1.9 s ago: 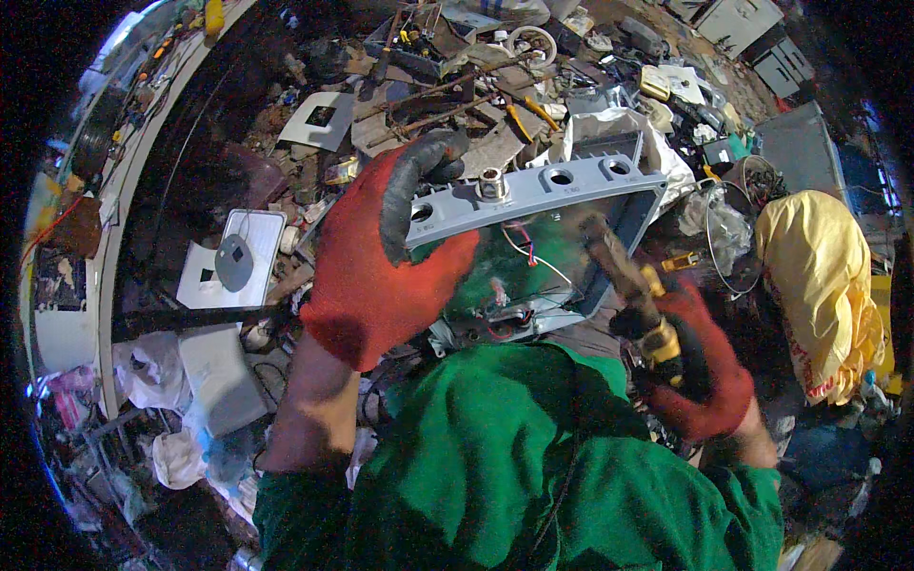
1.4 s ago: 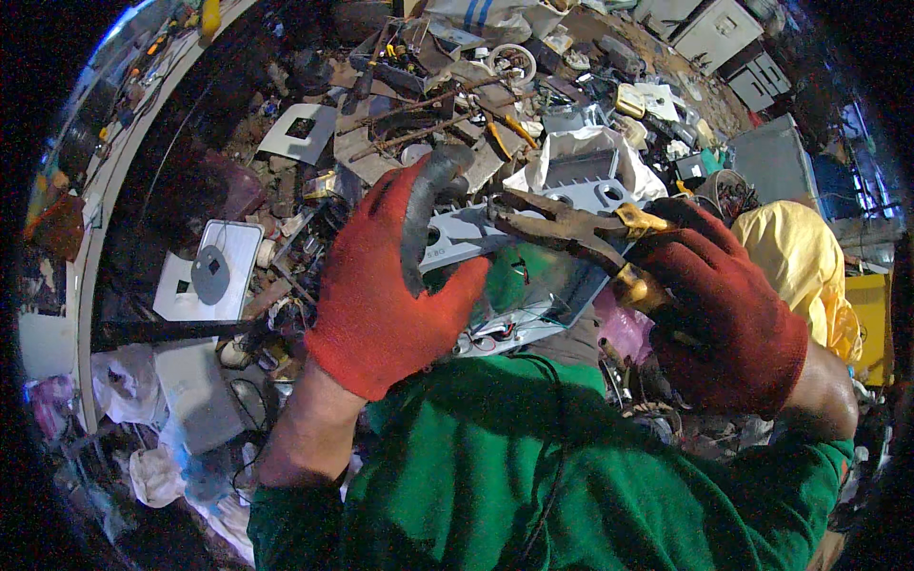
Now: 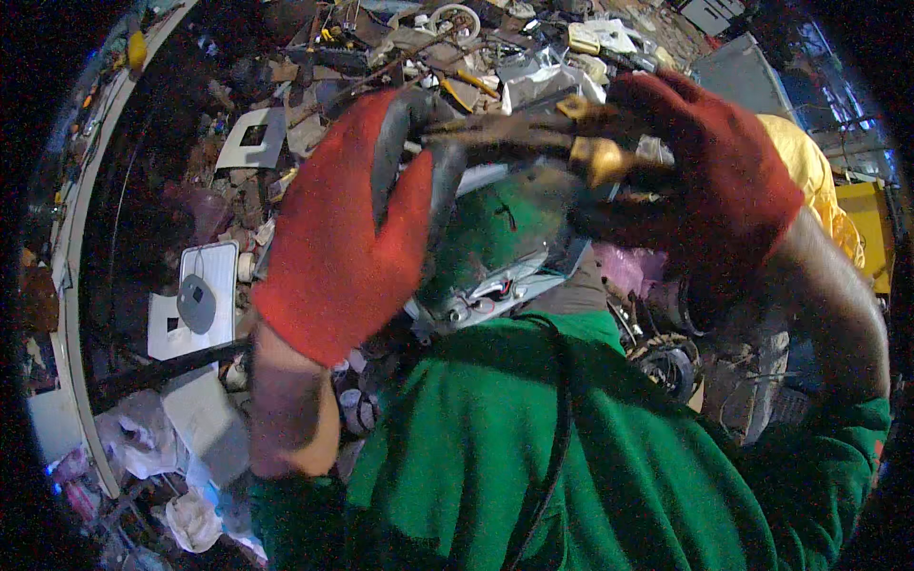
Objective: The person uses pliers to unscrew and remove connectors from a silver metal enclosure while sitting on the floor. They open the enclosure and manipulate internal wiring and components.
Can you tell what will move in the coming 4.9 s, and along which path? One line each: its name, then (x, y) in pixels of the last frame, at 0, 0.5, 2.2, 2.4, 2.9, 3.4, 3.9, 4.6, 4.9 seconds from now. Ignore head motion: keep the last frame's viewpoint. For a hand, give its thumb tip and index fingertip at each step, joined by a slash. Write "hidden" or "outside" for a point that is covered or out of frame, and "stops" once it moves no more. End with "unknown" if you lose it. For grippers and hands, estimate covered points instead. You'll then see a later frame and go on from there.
silver metal enclosure: (503, 221) (488, 224) (466, 235) (485, 216) (474, 240) (486, 231) (516, 233) (512, 239) (509, 237)
pliers with yellow and black handles: (557, 140) (538, 111) (505, 110) (510, 110) (508, 121) (517, 114) (540, 176) (560, 156) (558, 149)
left hand: (414, 160)/(410, 103) (461, 123)/(439, 78) (479, 165)/(437, 100) (466, 175)/(427, 83) (436, 187)/(413, 93) (451, 192)/(404, 84) (478, 236)/(445, 123) (486, 226)/(447, 122) (482, 219)/(449, 119)
right hand: (624, 213)/(617, 102) (585, 146)/(595, 96) (569, 123)/(529, 74) (585, 129)/(529, 65) (615, 147)/(563, 77) (607, 134)/(570, 66) (657, 229)/(622, 106) (636, 192)/(622, 112) (636, 185)/(615, 107)

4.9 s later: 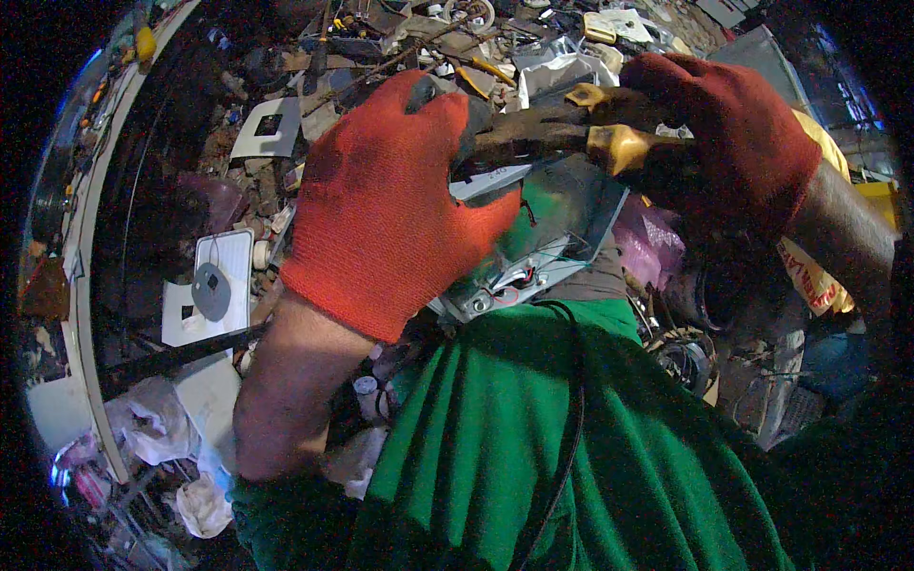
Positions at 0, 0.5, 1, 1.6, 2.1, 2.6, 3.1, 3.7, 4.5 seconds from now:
silver metal enclosure: (526, 217) (539, 224) (542, 212) (558, 207) (549, 199) (515, 196) (516, 181) (474, 200) (513, 208)
pliers with yellow and black handles: (574, 128) (585, 131) (569, 102) (587, 134) (626, 138) (655, 138) (622, 143) (630, 153) (673, 219)
left hand: (497, 199)/(462, 98) (514, 204)/(470, 104) (514, 193)/(451, 96) (511, 206)/(470, 93) (475, 201)/(466, 108) (428, 172)/(442, 135) (418, 166)/(441, 112) (387, 257)/(354, 224) (514, 129)/(491, 120)
right hand: (654, 167)/(631, 87) (674, 160)/(642, 85) (646, 132)/(605, 52) (684, 169)/(625, 81) (695, 173)/(667, 79) (658, 208)/(656, 163) (625, 207)/(622, 141) (621, 214)/(626, 171) (662, 271)/(669, 210)

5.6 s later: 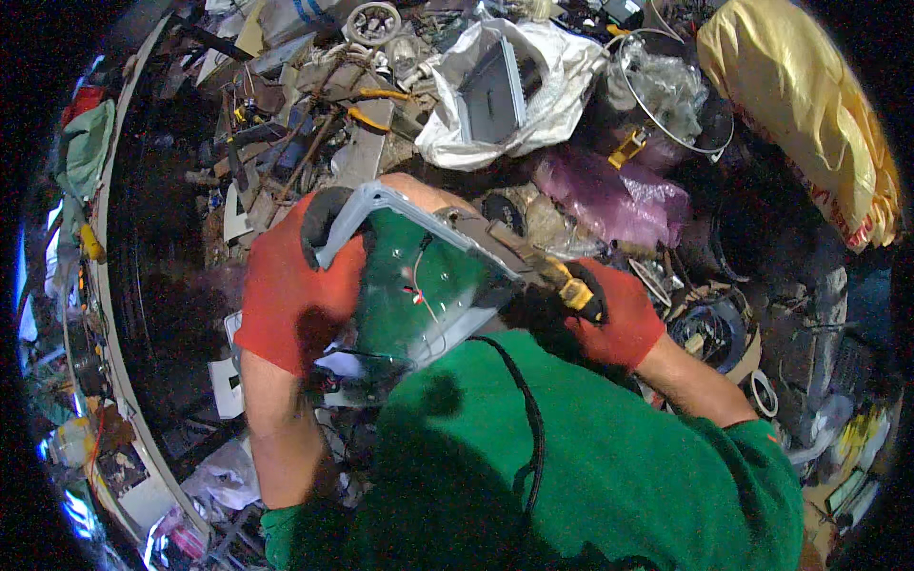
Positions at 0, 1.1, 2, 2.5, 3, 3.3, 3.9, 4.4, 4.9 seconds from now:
silver metal enclosure: (411, 283) (414, 288) (415, 291) (420, 297) (424, 296) (418, 296) (403, 306) (388, 329) (384, 326)
pliers with yellow and black handles: (543, 271) (545, 258) (564, 276) (570, 262) (534, 271) (546, 263) (589, 259) (598, 241) (526, 222)
left hand: (362, 239)/(358, 206) (360, 241)/(355, 203) (360, 247)/(355, 208) (342, 256)/(337, 208) (360, 262)/(359, 210) (357, 250)/(351, 201) (304, 311)/(288, 235) (293, 379)/(253, 325) (301, 372)/(258, 327)
right hand: (571, 326)/(566, 273) (576, 294)/(577, 258) (566, 308)/(561, 258) (577, 307)/(578, 250) (564, 317)/(557, 264) (567, 305)/(568, 267) (590, 302)/(593, 245) (625, 291)/(619, 206) (618, 290)/(590, 236)

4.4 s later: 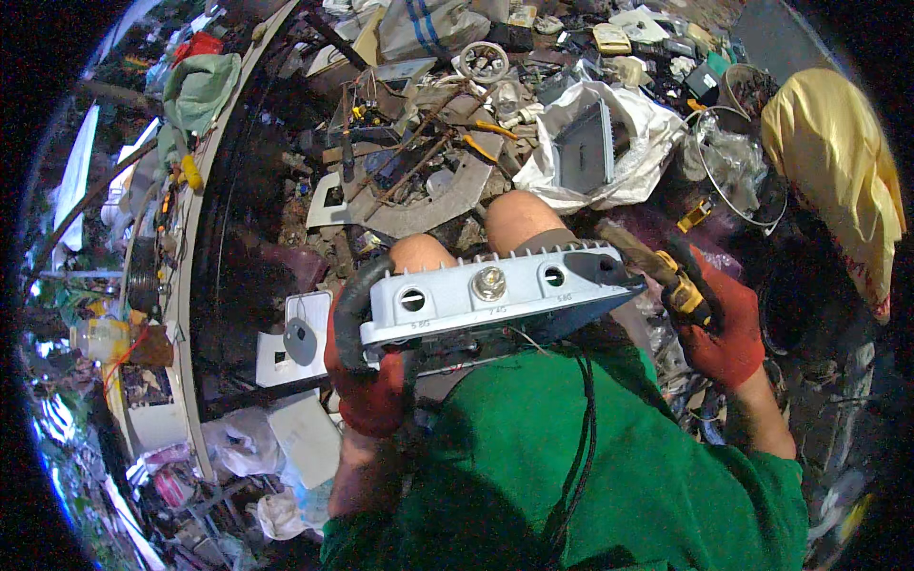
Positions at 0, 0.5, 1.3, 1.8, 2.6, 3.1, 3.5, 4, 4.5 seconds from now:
silver metal enclosure: (493, 311) (491, 307) (489, 298) (459, 316) (380, 332) (406, 320) (409, 304) (398, 267) (401, 260)
pliers with yellow and black handles: (664, 274) (618, 244) (601, 276) (500, 278) (463, 278) (473, 239) (412, 202) (354, 137) (369, 151)
left hand: (394, 336)/(370, 281) (398, 336)/(371, 285) (410, 333)/(387, 275) (406, 369)/(363, 336) (356, 327)/(329, 267) (346, 261)/(348, 228) (335, 236)/(341, 210) (283, 215)/(285, 192) (296, 247)/(281, 201)
right hand: (681, 318)/(683, 247) (679, 304)/(664, 258) (670, 373)/(654, 314) (620, 360)/(563, 303) (576, 350)/(509, 292) (534, 304)/(494, 200) (440, 238)/(455, 195) (422, 205)/(419, 161) (457, 189)/(435, 141)

